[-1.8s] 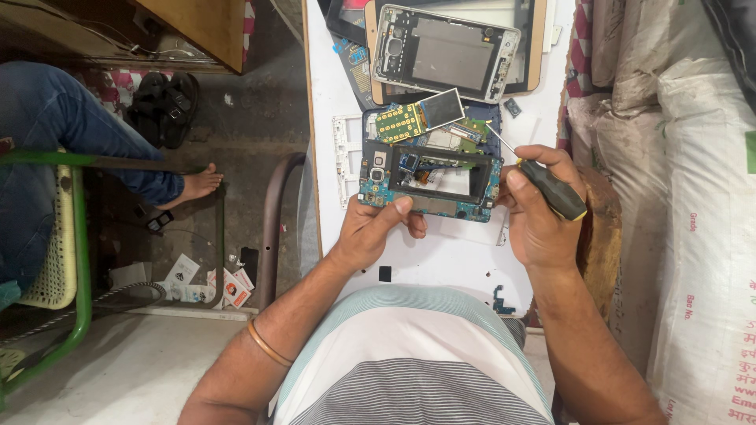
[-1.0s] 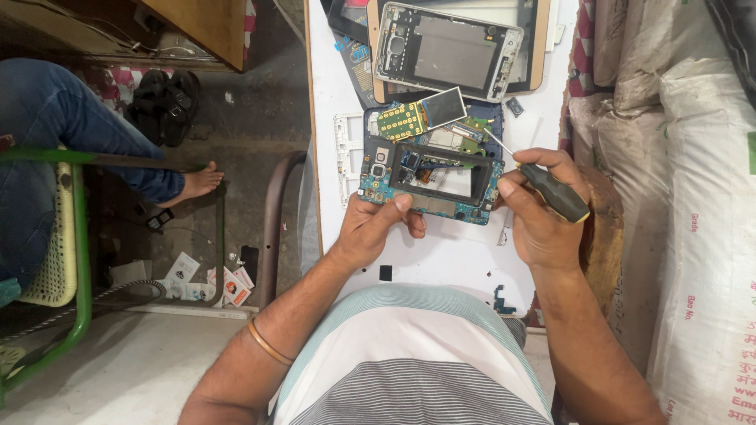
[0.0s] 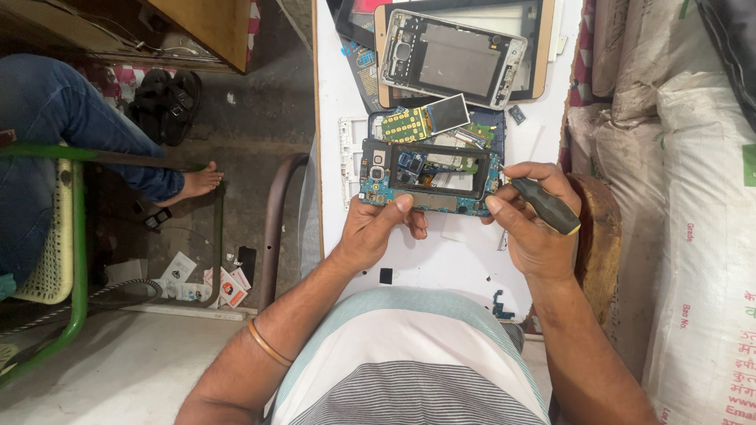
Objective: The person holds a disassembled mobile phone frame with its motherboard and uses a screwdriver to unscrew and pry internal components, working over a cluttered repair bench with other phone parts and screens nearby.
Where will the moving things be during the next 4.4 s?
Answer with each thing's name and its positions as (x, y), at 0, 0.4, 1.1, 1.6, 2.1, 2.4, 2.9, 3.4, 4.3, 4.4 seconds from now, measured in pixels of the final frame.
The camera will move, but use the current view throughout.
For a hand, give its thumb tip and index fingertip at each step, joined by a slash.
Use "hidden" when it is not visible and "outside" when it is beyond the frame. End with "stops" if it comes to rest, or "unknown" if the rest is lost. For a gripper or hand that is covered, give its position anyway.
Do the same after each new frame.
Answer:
phone frame with blue motherboard: (429, 177) (431, 182) (430, 175) (435, 173) (436, 174) (438, 173) (449, 190) (459, 197) stops
black and yellow screwdriver: (532, 194) (534, 183) (525, 193) (519, 195) (518, 198) (522, 191) (506, 228) (481, 222) (490, 228) (487, 222)
left hand: (405, 200)/(420, 208) (405, 200)/(419, 211) (411, 196)/(421, 190) (414, 193)/(424, 187) (409, 190)/(424, 182) (413, 188)/(427, 181) (431, 204)/(441, 196) (442, 211)/(444, 211) stops
right hand: (494, 203)/(508, 173) (516, 188)/(520, 164) (490, 206)/(506, 175) (485, 213)/(495, 179) (482, 216)/(493, 184) (492, 198)/(505, 175) (485, 231)/(504, 201) (462, 227)/(477, 209) (475, 230)/(482, 217) (471, 226)/(483, 209)

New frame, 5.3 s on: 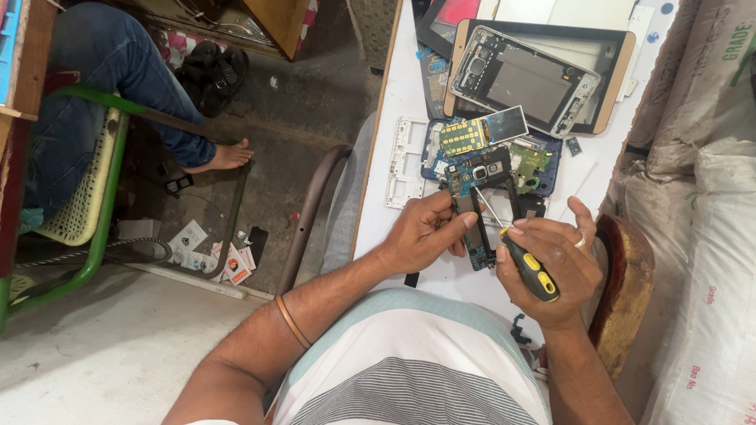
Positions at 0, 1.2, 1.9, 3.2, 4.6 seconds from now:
phone frame with blue motherboard: (487, 208) (487, 209) (493, 215) (491, 213) (455, 163)
black and yellow screwdriver: (517, 248) (553, 235) (520, 239) (509, 243) (545, 248)
left hand: (470, 217)/(477, 214) (468, 219)/(478, 212) (474, 225)/(470, 229) (473, 224)/(475, 224) (445, 187)/(456, 180)
right hand: (502, 246)/(513, 238) (543, 234)/(553, 222) (500, 243)/(520, 226) (494, 244)/(508, 232) (528, 248)/(546, 235)

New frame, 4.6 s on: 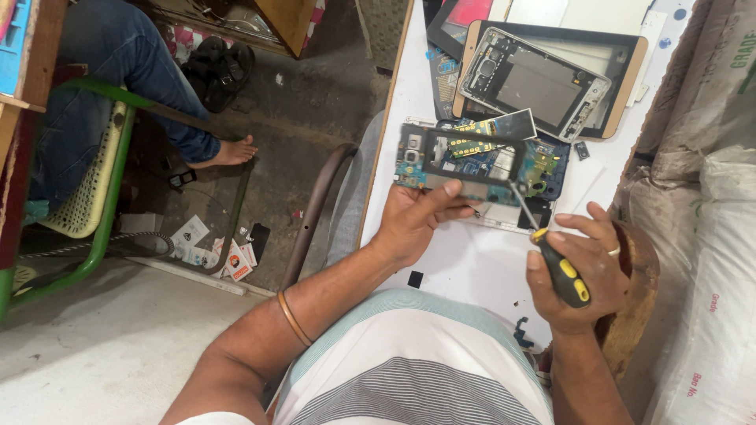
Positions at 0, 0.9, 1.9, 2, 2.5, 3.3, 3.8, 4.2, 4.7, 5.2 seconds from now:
phone frame with blue motherboard: (461, 164) (447, 159) (463, 189) (465, 190) (452, 195) (456, 197) stops
black and yellow screwdriver: (550, 251) (533, 245) (550, 225) (552, 227) (543, 227) (547, 228) (548, 224) (549, 226) (549, 225) (560, 222)
left hand: (451, 188)/(462, 181) (445, 184)/(453, 166) (455, 214)/(464, 189) (457, 218)/(464, 191) (409, 203)/(421, 201) (415, 210)/(423, 204) stops
right hand: (533, 252)/(552, 238) (520, 242)/(532, 232) (524, 235)/(544, 209) (525, 234)/(546, 211) (527, 231)/(538, 213) (526, 230)/(538, 215) (535, 228)/(544, 211) (526, 230)/(542, 213) (536, 227)/(546, 210) (535, 230)/(560, 216)

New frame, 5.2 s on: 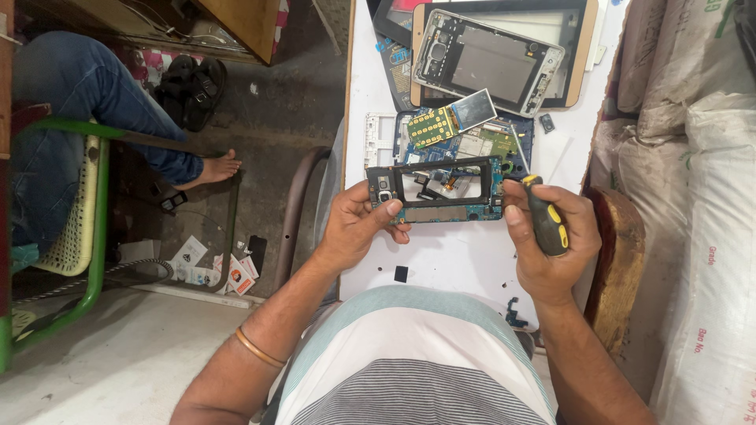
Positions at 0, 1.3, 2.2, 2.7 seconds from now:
phone frame with blue motherboard: (435, 190) (444, 188) (450, 187) (452, 186)
black and yellow screwdriver: (537, 197) (545, 189) (475, 230) (468, 227)
left hand: (395, 203)/(402, 198) (404, 207)/(409, 201) (413, 211)/(416, 191) (414, 211)/(417, 193)
right hand: (513, 209)/(536, 192) (520, 202)/(543, 189) (453, 244)/(465, 226) (449, 240)/(456, 222)

